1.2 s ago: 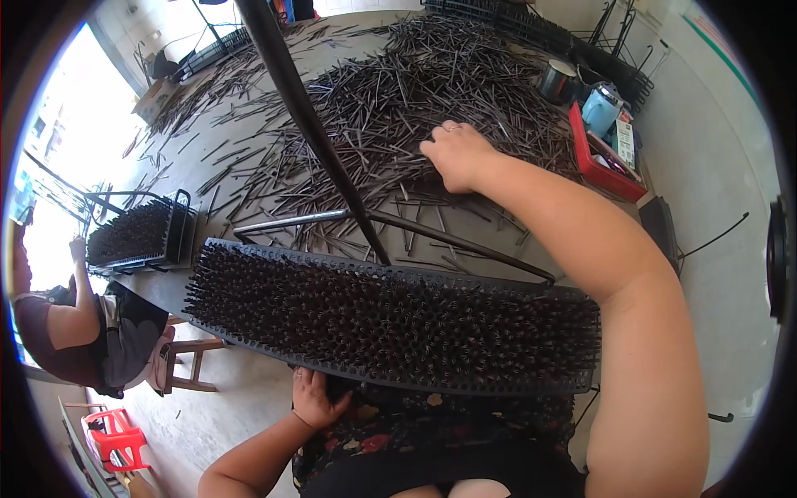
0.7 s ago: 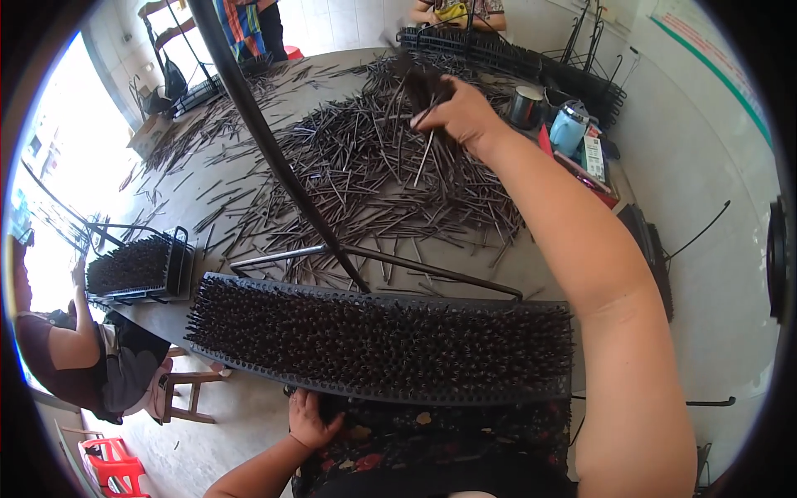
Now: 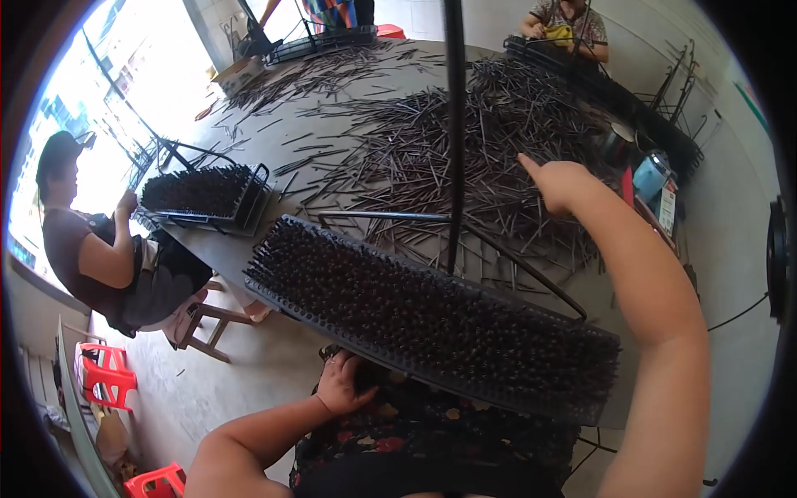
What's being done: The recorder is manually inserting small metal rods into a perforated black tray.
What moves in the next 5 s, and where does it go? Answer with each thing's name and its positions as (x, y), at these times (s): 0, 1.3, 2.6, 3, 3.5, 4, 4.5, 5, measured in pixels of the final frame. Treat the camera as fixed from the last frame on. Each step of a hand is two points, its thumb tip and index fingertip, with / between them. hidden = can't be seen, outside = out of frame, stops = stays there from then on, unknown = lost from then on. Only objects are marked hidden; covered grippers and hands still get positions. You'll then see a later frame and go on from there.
bundle of dark metal rods: hidden (662, 196) (437, 490) (468, 464) (484, 437) (535, 443) (487, 459) (478, 455)
left hand: (373, 389)/(362, 354) (377, 383)/(367, 356) (450, 480)/(463, 474) (436, 442)/(431, 438) (470, 474)/(462, 424) (472, 475)/(472, 485) (470, 462)/(445, 455) (490, 480)/(502, 425)
right hand: (557, 193)/(525, 144) (653, 168)/(642, 175) (419, 488)/(413, 471) (454, 458)/(452, 437) (478, 426)/(489, 412) (542, 419)/(555, 400) (476, 455)/(486, 425) (461, 447)/(455, 424)

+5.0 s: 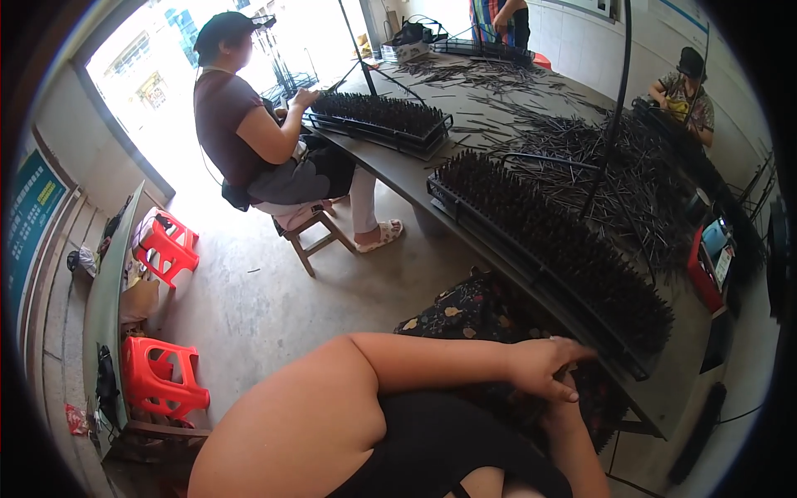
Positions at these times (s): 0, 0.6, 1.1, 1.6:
bundle of dark metal rods: (560, 376) (557, 363) (540, 391) (548, 356)
left hand: (567, 397)/(587, 351) (541, 405)/(549, 398) (523, 424)/(539, 413) (545, 388)/(557, 372)
right hand: (550, 363)/(548, 346) (538, 365)/(560, 344) (530, 390)/(534, 367) (562, 362)/(575, 347)

